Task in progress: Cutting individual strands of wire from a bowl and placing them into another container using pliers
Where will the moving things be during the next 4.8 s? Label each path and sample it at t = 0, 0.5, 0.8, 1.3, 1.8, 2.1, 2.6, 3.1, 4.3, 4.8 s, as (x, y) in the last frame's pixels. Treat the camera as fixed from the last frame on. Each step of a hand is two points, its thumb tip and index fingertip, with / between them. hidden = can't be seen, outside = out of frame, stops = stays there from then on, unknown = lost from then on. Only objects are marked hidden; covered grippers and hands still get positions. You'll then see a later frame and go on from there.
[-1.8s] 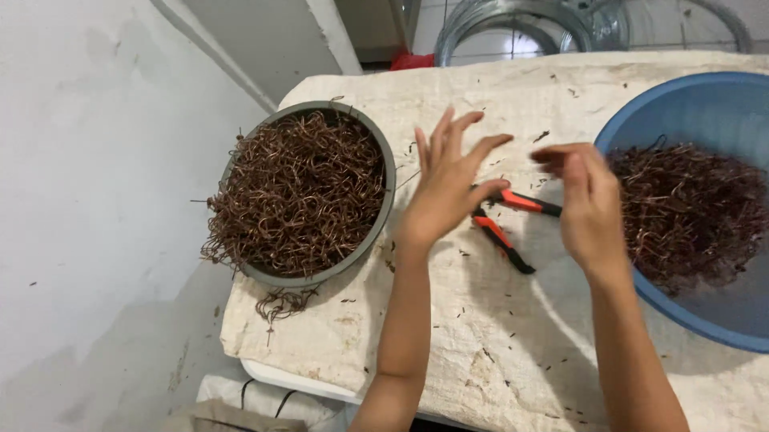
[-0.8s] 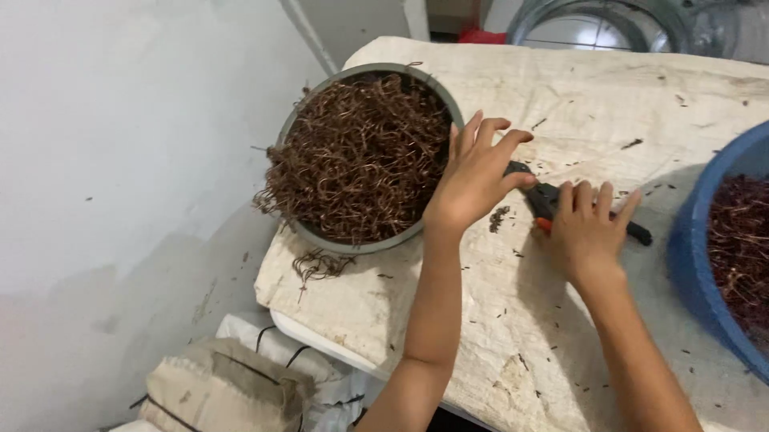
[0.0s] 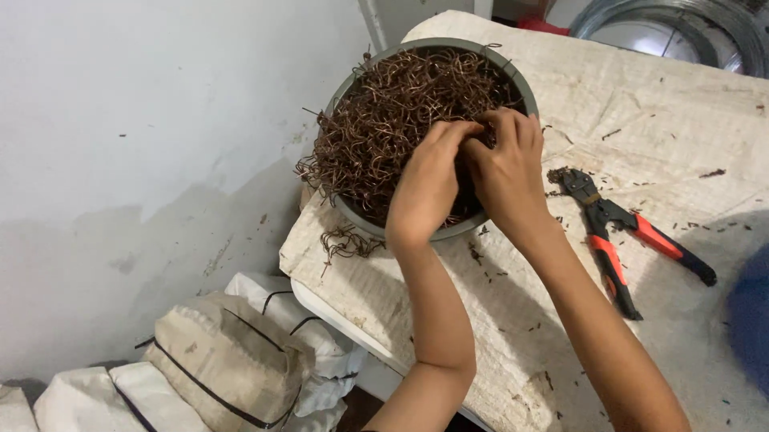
bent copper wire strand: hidden hidden (504, 123) (580, 160) (644, 184) (658, 186) (677, 186) (667, 195) (599, 206) (598, 208)
left hand: (453, 152)/(479, 127) (470, 148)/(483, 132) (485, 138)/(490, 113) (563, 159)/(568, 140) (627, 179)/(628, 171) (651, 181)/(651, 170) (701, 197)/(689, 165) (670, 195)/(664, 178) (602, 193)/(590, 185) (603, 193)/(594, 190)
right hand: (467, 151)/(469, 149) (466, 153)/(467, 153) (528, 115)/(524, 116) (601, 165)/(599, 164) (662, 190)/(662, 196) (657, 202)/(658, 179) (671, 193)/(663, 188) (667, 205)/(651, 201) (627, 214)/(652, 233) (595, 260)/(652, 224)

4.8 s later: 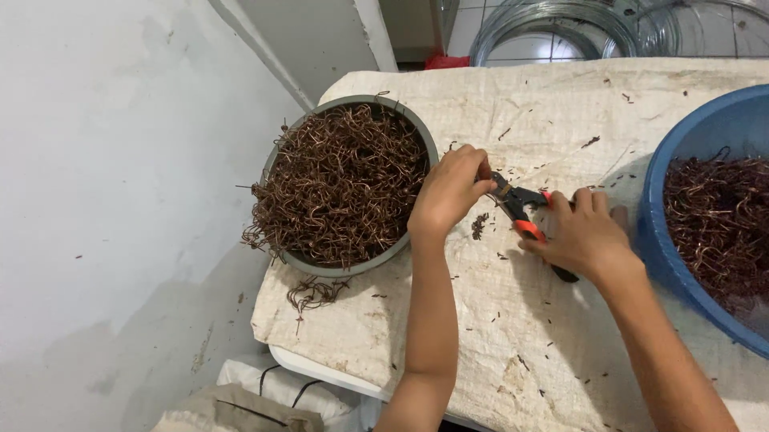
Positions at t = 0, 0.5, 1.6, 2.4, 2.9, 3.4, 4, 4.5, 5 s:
orange and black cutting pliers: (520, 204) (519, 203) (513, 200) (527, 195) (529, 200) (541, 188) (538, 195) (571, 182) (548, 187)
bent copper wire strand: (494, 198) (492, 195) (494, 196) (495, 200) (497, 192) (502, 191) (501, 191) (505, 163) (511, 145)
left hand: (493, 185)/(485, 185) (493, 183)/(484, 182) (492, 178)/(483, 179) (489, 177)/(481, 176) (491, 172)/(482, 171) (497, 171)/(488, 173) (496, 170)/(487, 171) (495, 148)/(484, 144) (500, 134)/(487, 135)
right hand: (518, 241)/(554, 197) (537, 263)/(572, 197) (557, 214)/(577, 213) (578, 202)/(579, 190) (557, 219)/(570, 223) (545, 216)/(566, 219) (542, 225)/(565, 230) (561, 221)/(570, 215) (546, 229)/(555, 219)

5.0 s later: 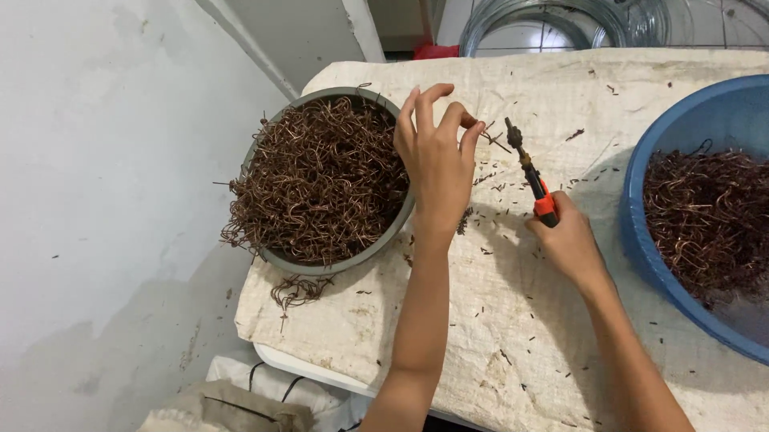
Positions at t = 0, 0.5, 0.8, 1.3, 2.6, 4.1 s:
orange and black cutting pliers: (535, 181) (525, 154) (529, 163) (538, 159) (576, 148) (539, 153)
bent copper wire strand: (493, 140) (494, 155) hidden hidden (539, 178) (494, 130)
left hand: (482, 128)/(468, 129) (485, 137)/(471, 142) (496, 178)/(484, 172) (513, 191)/(501, 179) (527, 183)/(512, 184) (498, 149)/(498, 144)
right hand: (531, 225)/(540, 214) (511, 201)/(518, 194) (497, 212)/(498, 200) (500, 211)/(505, 199) (533, 189)/(541, 177) (537, 182)/(562, 154)

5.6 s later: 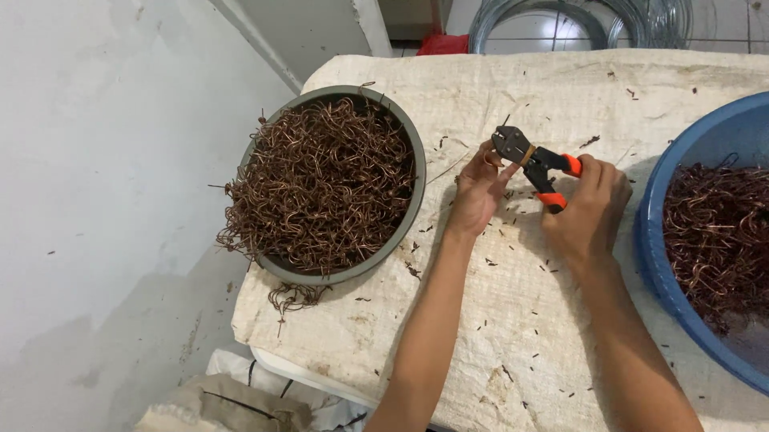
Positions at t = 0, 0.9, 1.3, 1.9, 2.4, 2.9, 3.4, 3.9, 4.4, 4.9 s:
orange and black cutting pliers: (544, 169) (539, 166) (538, 166) (538, 165) (540, 165) (536, 167) (537, 170) (548, 154) (542, 169) (529, 172)
bent copper wire strand: (497, 151) (492, 154) (489, 155) (489, 152) (483, 146) (487, 155) (491, 146) (486, 136) (525, 144) (552, 168)
left hand: (491, 166)/(497, 153) (493, 167)/(496, 158) (493, 165)/(497, 159) (489, 166)/(493, 159) (481, 165)/(487, 157) (489, 167)/(494, 167) (490, 165)/(493, 157) (484, 161)/(491, 154) (524, 168)/(524, 163) (545, 179)/(543, 169)
right hand: (556, 201)/(579, 160) (551, 196)/(575, 175) (549, 193)/(579, 168) (548, 199)/(583, 162) (550, 195)/(588, 161) (552, 198)/(573, 178) (546, 192)/(567, 194) (550, 187)/(594, 152) (545, 177)/(564, 160) (551, 175)/(554, 171)

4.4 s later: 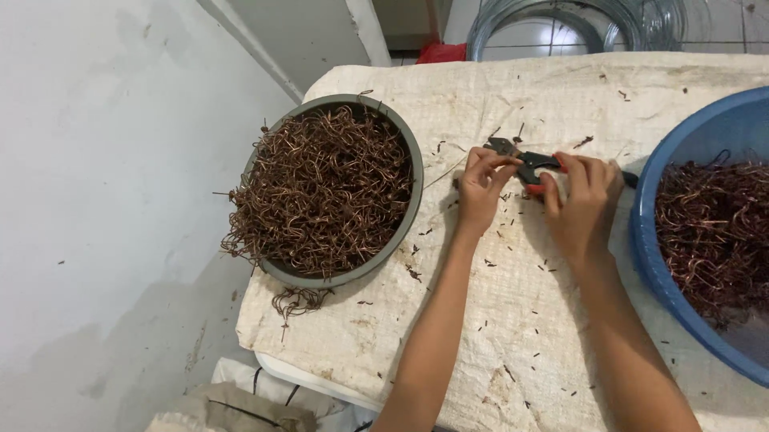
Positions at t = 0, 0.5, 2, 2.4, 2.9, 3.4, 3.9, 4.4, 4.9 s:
bent copper wire strand: (517, 143) (544, 165) hidden hidden hidden hidden hidden hidden hidden
bent copper wire strand: hidden hidden hidden hidden hidden hidden hidden (398, 170) (518, 141)
left hand: (517, 166)/(517, 161) (537, 176)/(535, 167) (508, 163)/(505, 139) (459, 160)/(463, 144) (448, 164)/(444, 142) (479, 137)/(474, 118) (375, 189)/(378, 179) (390, 170)/(380, 164) (498, 149)/(502, 138)
right hand: (538, 175)/(556, 158) (543, 172)/(546, 168) (530, 185)/(553, 156) (507, 184)/(508, 166) (412, 178)/(406, 169) (480, 144)/(480, 149) (404, 184)/(401, 177) (412, 178)/(406, 167) (506, 172)/(512, 162)

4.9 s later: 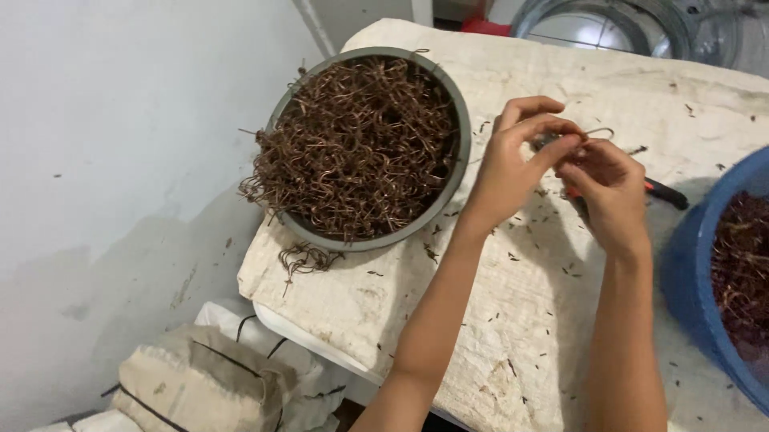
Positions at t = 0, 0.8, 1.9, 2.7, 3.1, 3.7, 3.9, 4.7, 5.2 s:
orange and black cutting pliers: (577, 180) (577, 180) (577, 180) (586, 159) (602, 139) (604, 140) (589, 139) (583, 149) (575, 150)
bent copper wire strand: (590, 134) (594, 154) (573, 151) (548, 145) (547, 137) (543, 136) (543, 135) (531, 136) (533, 135)
left hand: (573, 138)/(577, 128) (566, 148)/(577, 148) (565, 162)/(555, 153) (547, 149)/(538, 155) (542, 144)/(536, 153) (537, 144)/(527, 154) (537, 144)/(529, 153) (525, 144)/(523, 154) (528, 139)/(526, 151)
right hand: (562, 166)/(572, 157) (610, 152)/(608, 154) (618, 151)/(619, 144) (574, 199)/(619, 174) (578, 193)/(635, 163) (585, 181)/(611, 140) (565, 167)/(608, 136) (594, 198)/(601, 152) (573, 206)/(582, 165)

